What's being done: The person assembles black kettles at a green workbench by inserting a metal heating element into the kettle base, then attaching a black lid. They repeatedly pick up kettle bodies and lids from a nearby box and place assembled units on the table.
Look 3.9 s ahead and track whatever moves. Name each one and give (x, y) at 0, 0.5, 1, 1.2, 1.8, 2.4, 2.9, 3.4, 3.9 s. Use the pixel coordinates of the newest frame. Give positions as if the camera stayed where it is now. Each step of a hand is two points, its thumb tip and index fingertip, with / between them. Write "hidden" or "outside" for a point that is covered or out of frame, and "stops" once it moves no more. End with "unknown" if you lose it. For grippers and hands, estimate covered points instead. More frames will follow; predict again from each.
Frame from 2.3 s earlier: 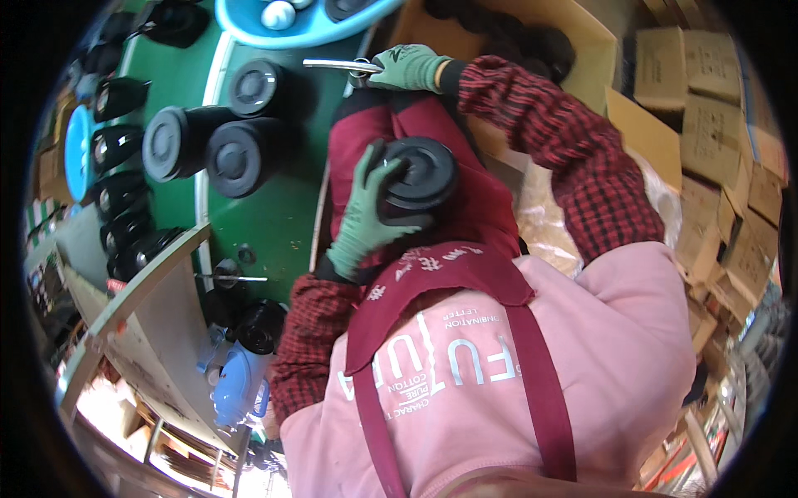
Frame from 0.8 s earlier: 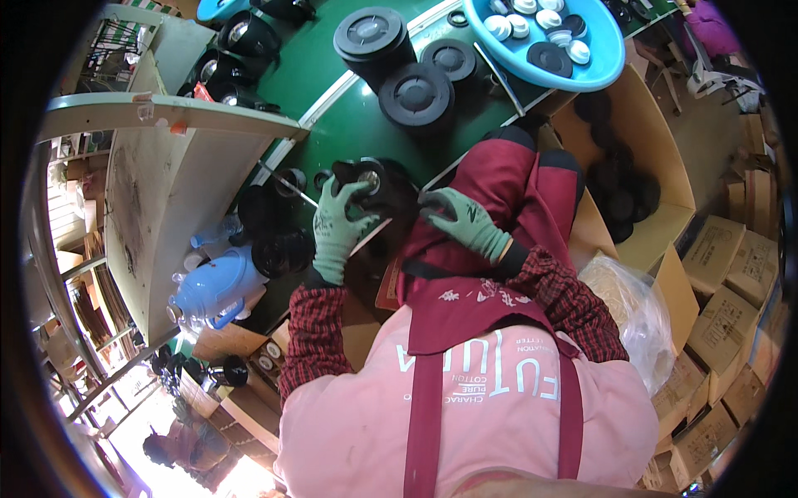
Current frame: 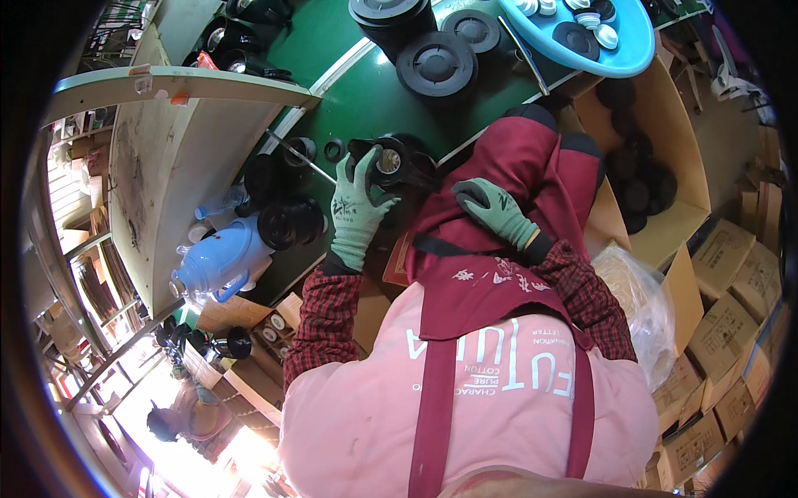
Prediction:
left hand: (396, 199)/(381, 156) (396, 202)/(379, 175) (398, 202)/(379, 158) (400, 198)/(368, 157) (396, 203)/(387, 168) (403, 201)/(371, 157) (416, 198)/(356, 152) stops
right hand: (462, 203)/(457, 191) (464, 198)/(459, 189) (465, 198)/(461, 188) (465, 196)/(462, 187) (465, 197)/(461, 187) (474, 188)/(468, 179) (400, 168)/(395, 155) (411, 170)/(408, 162) (410, 164)/(412, 160)

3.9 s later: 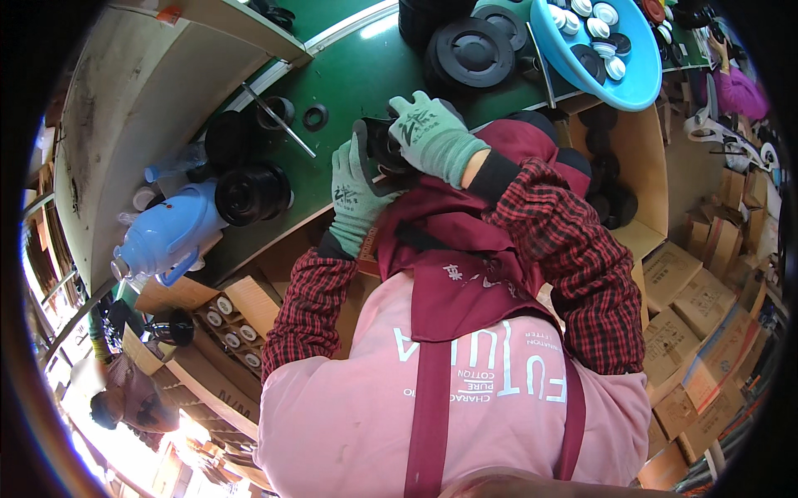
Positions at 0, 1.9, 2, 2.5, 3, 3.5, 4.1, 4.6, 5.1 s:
black kettle body: (385, 149) (399, 150) (398, 150) (438, 219) (419, 212) (364, 112) (377, 129) (386, 143) (379, 128)
black and white kettle lid: hidden hidden hidden hidden hidden hidden (592, 45) (522, 77) (371, 103)
left hand: (409, 184)/(354, 126) (411, 186)/(352, 129) (415, 185)/(354, 126) (462, 283)/(374, 165) (449, 270)/(390, 182) (382, 136)/(321, 100) (358, 125)/(349, 114) (349, 138)/(361, 124) (365, 130)/(369, 105)
right hand: (404, 147)/(406, 142) (560, 28)/(585, 17) (563, 33)/(589, 22) (480, 310)/(495, 239) (460, 292)/(471, 244) (593, 63)/(604, 51) (573, 43)/(590, 28) (514, 87)/(542, 40) (394, 152)/(390, 85)

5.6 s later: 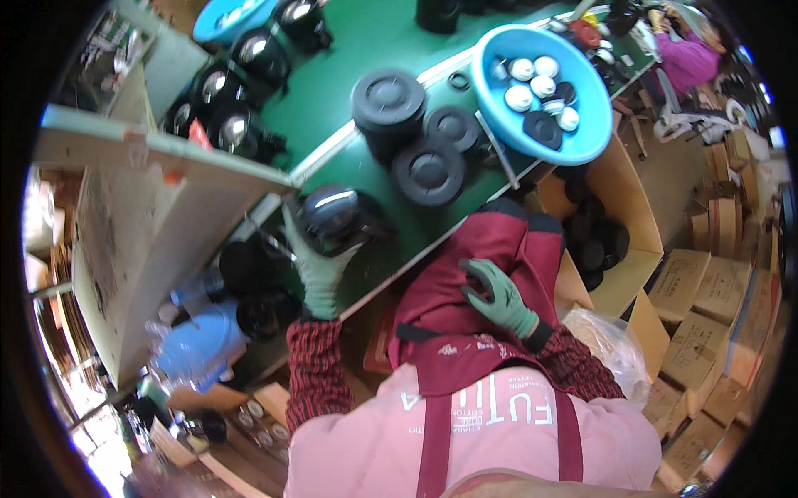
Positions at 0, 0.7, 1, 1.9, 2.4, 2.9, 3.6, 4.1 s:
black kettle body: (339, 222) (317, 30) (359, 54) (366, 52) (373, 53) (374, 49) (400, 35) (400, 35)
black and white kettle lid: (328, 212) (298, 11) (342, 28) (362, 20) (365, 16) (373, 11) outside outside
black kettle body: (242, 133) (242, 133) (242, 133) (242, 133) (242, 133) (242, 133) (242, 133) (294, 123)
left hand: (364, 242)/(288, 202) (319, 36)/(257, 16) (359, 44)/(315, 20) (333, 22)/(325, 22) (381, 29)/outside (377, 38)/outside (314, 59)/(271, 32) (292, 138)/(281, 116)
right hand: (464, 293)/(463, 265) (495, 275)/(493, 264) (491, 272)/(487, 263) (498, 272)/(497, 268) (499, 272)/(496, 268) (495, 273)/(493, 267) (499, 270)/(498, 266) (497, 262)/(496, 258)

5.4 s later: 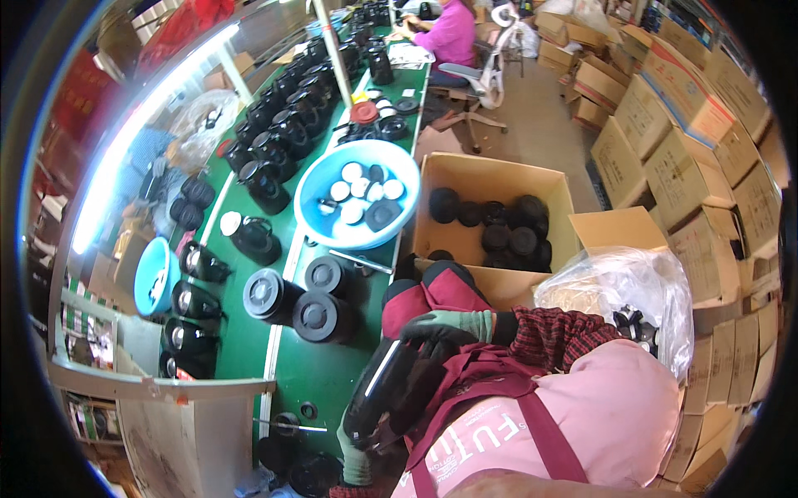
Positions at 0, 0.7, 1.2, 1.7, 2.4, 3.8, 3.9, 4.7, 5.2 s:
black kettle body: (393, 388) (356, 425) (359, 414) (376, 393) (379, 396) (393, 386) (389, 386) (399, 374) (399, 368)
round black kettle base: (315, 316) (314, 317) (345, 340) (394, 351) (415, 354) (432, 349) (425, 353) (429, 332) (427, 334)
left hand: (379, 417)/(362, 398) (386, 416)/(370, 399) (385, 427)/(369, 412) (395, 412)/(391, 397) (390, 420)/(381, 394) (343, 401)/(336, 382) (347, 404)/(337, 385) (358, 403)/(335, 384) (359, 388)/(341, 371)
right hand: (413, 353)/(399, 345) (317, 338)/(300, 282) (360, 360)/(327, 317) (412, 377)/(378, 336) (420, 388)/(388, 335) (410, 332)/(387, 336) (416, 334)/(393, 326) (412, 329)/(390, 300) (423, 329)/(400, 306)

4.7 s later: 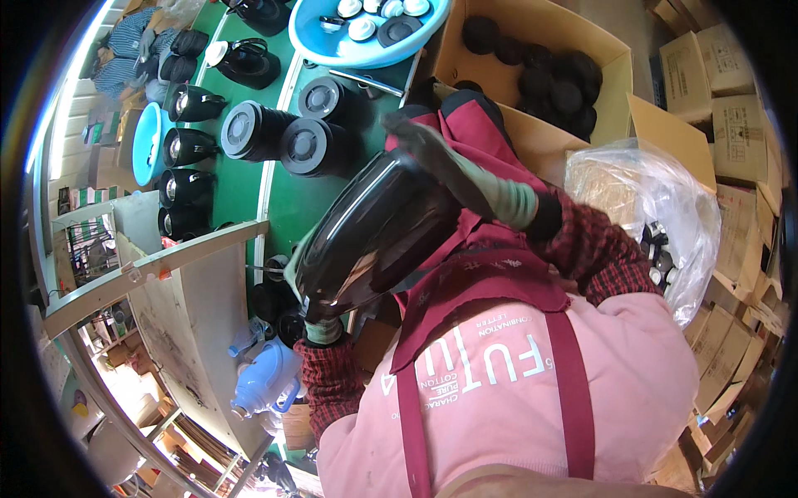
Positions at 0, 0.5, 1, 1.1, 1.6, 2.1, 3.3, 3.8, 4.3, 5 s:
metal T-handle wrench: (369, 85) (369, 85) (369, 85) (369, 85) (369, 85) (369, 85) (369, 85) (366, 84) (442, 131) (430, 140)
black kettle body: (378, 233) (379, 226) (383, 217) (390, 220) (445, 180) (442, 200) (474, 156) (447, 175) stops
round black kettle base: (430, 178) (427, 180) (433, 169) (444, 177) hidden hidden (507, 105) (446, 155) (451, 161) (428, 163)
left hand: (339, 256)/(316, 232) (338, 240)/(323, 216) (351, 253)/(334, 219) (354, 251)/(335, 214) (431, 235)/(396, 182) (465, 240)/(432, 211) (452, 247)/(409, 186) (463, 201)/(429, 155) (424, 133)/(417, 110) (426, 132)/(427, 127)
right hand: (408, 171)/(385, 130) (424, 171)/(397, 139) (429, 160)/(405, 139) (433, 144)/(410, 135) (475, 186)/(448, 150) (472, 180)/(432, 177) (506, 114)/(474, 95) (381, 92)/(393, 72) (464, 135)/(450, 120) (434, 179)/(431, 141)

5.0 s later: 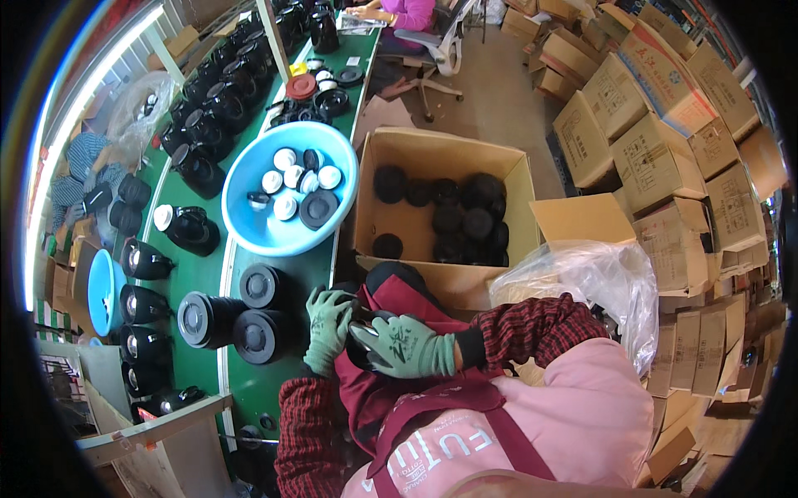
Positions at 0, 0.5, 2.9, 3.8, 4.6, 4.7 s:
metal T-handle wrench: (362, 324) (381, 333) (384, 350) (375, 337) (340, 346) (343, 349)
round black kettle base: (364, 341) hidden (387, 360) (381, 346) (354, 357) (357, 358)
left hand: (357, 311)/(357, 305) (382, 302)/(382, 282) (388, 338)/(398, 329) (346, 336)/(335, 336) (346, 344)/(345, 342) (350, 344)/(347, 341)
right hand: (373, 357)/(363, 326) (342, 390)/(308, 366) (382, 367)/(384, 375) (329, 320)/(314, 314) (307, 336)/(307, 332) (305, 335)/(309, 334)

